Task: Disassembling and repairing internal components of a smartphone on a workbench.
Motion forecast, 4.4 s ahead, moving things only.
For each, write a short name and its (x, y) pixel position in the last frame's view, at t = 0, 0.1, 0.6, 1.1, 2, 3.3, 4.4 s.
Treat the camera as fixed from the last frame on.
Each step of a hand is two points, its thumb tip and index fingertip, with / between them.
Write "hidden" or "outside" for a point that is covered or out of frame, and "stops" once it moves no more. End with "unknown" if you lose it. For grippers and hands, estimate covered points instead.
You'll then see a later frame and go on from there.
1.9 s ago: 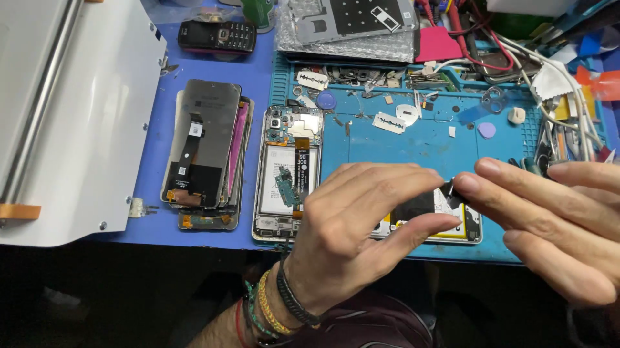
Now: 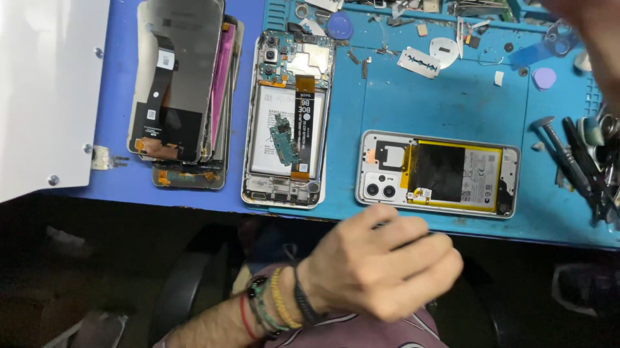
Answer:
dark precision screwdriver: (564, 157) (564, 157) (564, 157) (564, 157) (560, 131) (465, 127) (453, 115)
left hand: (445, 251)/(450, 252) (467, 268)/(466, 277) (447, 269)/(452, 275) (409, 210)/(420, 201) (423, 161)/(423, 160) (422, 180)/(399, 141) (422, 188)/(400, 134)

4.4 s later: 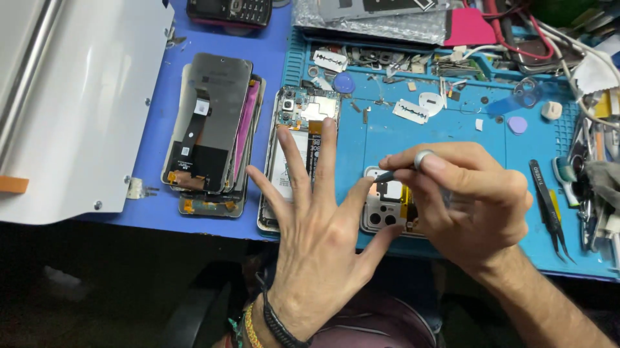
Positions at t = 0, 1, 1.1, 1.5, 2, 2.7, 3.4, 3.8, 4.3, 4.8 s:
dark precision screwdriver: (402, 170) (413, 176) (408, 178) (405, 165) (410, 178) (405, 172) (466, 245) (493, 277) hidden hidden
gray phone back cover: (373, 6) (373, 6) (373, 6) (373, 6) (373, 6) (373, 6) (373, 6) (373, 6) (373, 6) outside
left hand: (394, 228)/(373, 183) (445, 240)/(446, 204) (444, 242)/(450, 204) (445, 244)/(450, 204) (446, 240)/(451, 201) (446, 246)/(449, 210) (449, 262)/(461, 232) (386, 243)/(388, 222) (346, 27)/outside (341, 16)/outside
right hand: (407, 176)/(421, 163) (389, 181)/(423, 160) (385, 178)/(421, 159) (390, 170)/(421, 150) (376, 184)/(418, 152) (387, 176)/(419, 152) (567, 201)/(568, 175) (468, 237)/(469, 221) (490, 229)/(490, 220) unknown

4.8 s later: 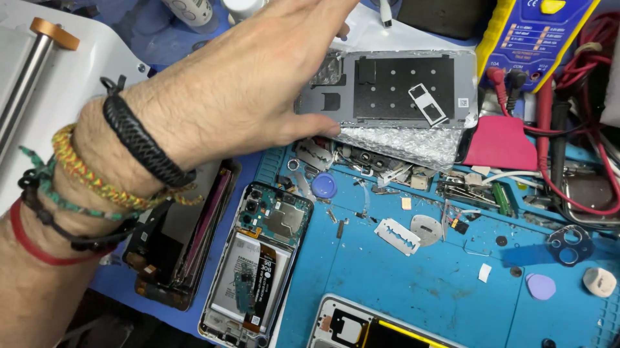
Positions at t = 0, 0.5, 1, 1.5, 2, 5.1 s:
gray phone back cover: (389, 89) (393, 92) (447, 172) (455, 283) (473, 280) (473, 280)
white SIM card tray: (427, 104) (427, 104) (498, 209) (496, 328) stops
small flat black magnet piece: (366, 72) (366, 72) (435, 166) (455, 289) hidden hidden
left hand: (329, 135)/outside (327, 124)/outside (369, 202)/(429, 46) (395, 309)/(472, 227) (458, 315)/(456, 320) outside

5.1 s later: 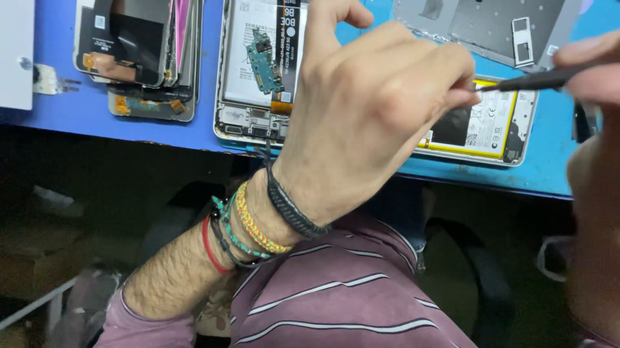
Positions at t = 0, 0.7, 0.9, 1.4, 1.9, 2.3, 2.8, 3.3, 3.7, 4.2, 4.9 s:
dark precision screwdriver: (550, 78) (486, 123) (481, 123) (467, 123) (466, 117) (469, 129) (480, 143) (473, 167) (471, 159) (471, 142) outside
left hand: (478, 87)/(453, 84) (413, 143)/(415, 121) (411, 144)/(412, 122) (411, 145)/(404, 129) (461, 216)/(488, 203) (457, 203)/(473, 187) (469, 147)/(490, 92) (479, 164)/(511, 117) (472, 170)/(508, 112) (473, 163)/(510, 103) (473, 164)/(534, 114)
right hand: (602, 94)/(570, 90) (456, 125)/(508, 121) (448, 130)/(512, 114) (443, 129)/(522, 83) (477, 114)/(511, 72) (431, 151)/(533, 104) (443, 159)/(578, 117) (469, 176)/(420, 156) (440, 187)/(492, 135) (431, 164)/(511, 132) outside

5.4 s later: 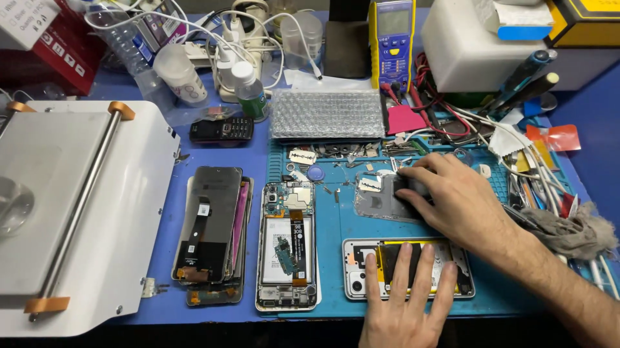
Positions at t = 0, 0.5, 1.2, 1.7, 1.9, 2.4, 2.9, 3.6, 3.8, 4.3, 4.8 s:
white SIM card tray: (434, 210) (434, 210) (434, 210) (434, 210) (434, 210) (434, 210) (434, 210) (436, 206) (438, 206) (440, 221) (437, 282)
small flat black magnet piece: (400, 184) (400, 186) (399, 164) (334, 104) (331, 104) (331, 102) (339, 110) stops
left hand: (444, 294)/(451, 264) (443, 295)/(451, 267) (439, 295)/(448, 264) (433, 296)/(446, 264) (432, 297)/(447, 264) (431, 298)/(447, 264) (434, 299)/(447, 259) (433, 300)/(442, 257) (441, 297)/(449, 259) outside/(457, 269) (433, 289)/(431, 286)
right hand: (405, 195)/(404, 172) (406, 195)/(407, 182) (406, 175)/(407, 162) (337, 105)/(339, 99) (335, 109)/(339, 101) (334, 107)/(340, 98) (364, 85)/(368, 83) (448, 218)/(460, 210) (446, 219)/(458, 210) (453, 235)/(453, 223) (453, 294)/(446, 283)

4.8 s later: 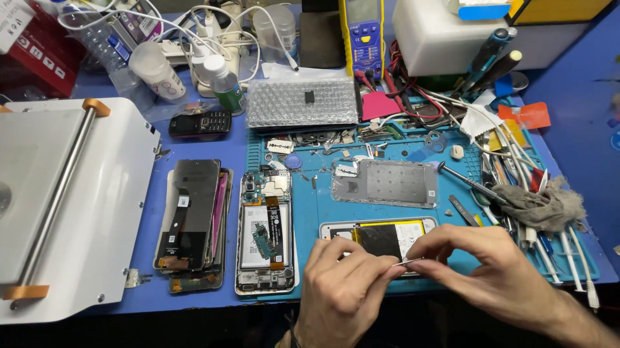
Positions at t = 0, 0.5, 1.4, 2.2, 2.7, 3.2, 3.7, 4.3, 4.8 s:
white SIM card tray: (407, 262) (393, 243) (354, 197) (339, 218) (337, 220) (337, 223) hidden hidden hidden
left hand: (398, 268)/(395, 265) (393, 264)/(386, 248) (406, 276)/(417, 247) (416, 270)/(415, 245) (415, 274)/(414, 248) (422, 287)/(422, 248) (421, 294)/(431, 255) (418, 295)/(433, 254) (407, 294)/(433, 254)
right hand: (420, 272)/(413, 262) (410, 249)/(403, 233) (374, 193)/(369, 182) (366, 220)/(363, 213) (364, 223)/(360, 216) (357, 219)/(357, 219) (342, 232)/(360, 238) (347, 229)/(366, 233) (507, 232)/(506, 217)

